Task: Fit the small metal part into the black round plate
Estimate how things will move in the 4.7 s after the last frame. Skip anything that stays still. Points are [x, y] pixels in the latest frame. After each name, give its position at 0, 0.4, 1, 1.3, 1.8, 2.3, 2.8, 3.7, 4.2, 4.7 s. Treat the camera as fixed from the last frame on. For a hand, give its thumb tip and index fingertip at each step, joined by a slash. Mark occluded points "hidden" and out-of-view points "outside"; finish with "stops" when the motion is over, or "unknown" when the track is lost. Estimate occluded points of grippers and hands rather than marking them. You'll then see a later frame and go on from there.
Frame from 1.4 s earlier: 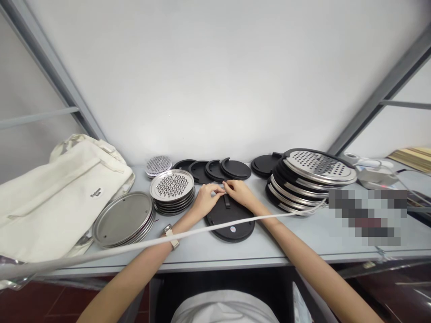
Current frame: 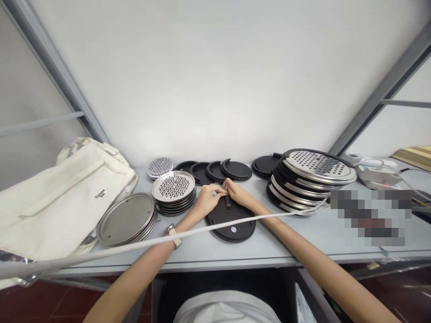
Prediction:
black round plate: [230, 217] [231, 217] [231, 217] [230, 217] [230, 218] [231, 218] [230, 218] [221, 223] [222, 222] [220, 220]
small metal part: [225, 188] [225, 189] [225, 190] [226, 189] [227, 190] [227, 190] [229, 190] [229, 197] stops
left hand: [224, 194]/[228, 194] [225, 193]/[228, 194] [225, 193]/[228, 194] [225, 193]/[227, 194] [224, 192]/[226, 192] [224, 192]/[225, 192] [231, 198]/[222, 199] [228, 208]/[220, 209] [230, 207]/[220, 212] [230, 208]/[218, 208]
right hand: [228, 188]/[223, 187] [229, 188]/[224, 187] [229, 187]/[224, 187] [229, 186]/[225, 187] [228, 183]/[227, 185] [228, 191]/[231, 192] [229, 189]/[231, 191] [228, 196]/[231, 198] [231, 198]/[235, 202] [230, 197]/[235, 204]

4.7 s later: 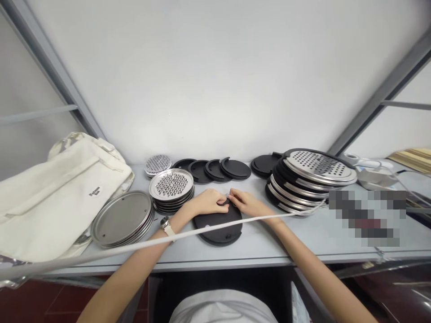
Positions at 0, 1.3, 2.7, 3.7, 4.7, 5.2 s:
black round plate: [218, 219] [218, 213] [218, 211] stops
left hand: [227, 207]/[215, 207] [231, 203]/[226, 205] [233, 201]/[234, 189] [233, 199]/[237, 191] [233, 197]/[235, 198] [233, 197]/[235, 197]

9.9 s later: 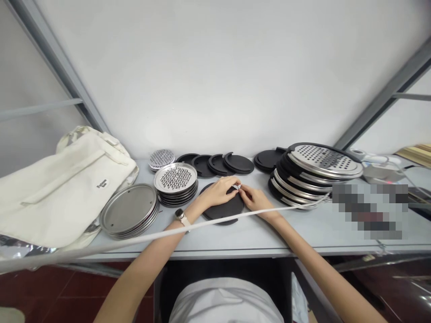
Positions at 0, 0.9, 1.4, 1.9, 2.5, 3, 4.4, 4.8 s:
left hand: [237, 191]/[241, 187] [234, 193]/[239, 190] [234, 188]/[237, 186] [232, 185]/[236, 187] [235, 192]/[228, 191] [233, 195]/[226, 196] stops

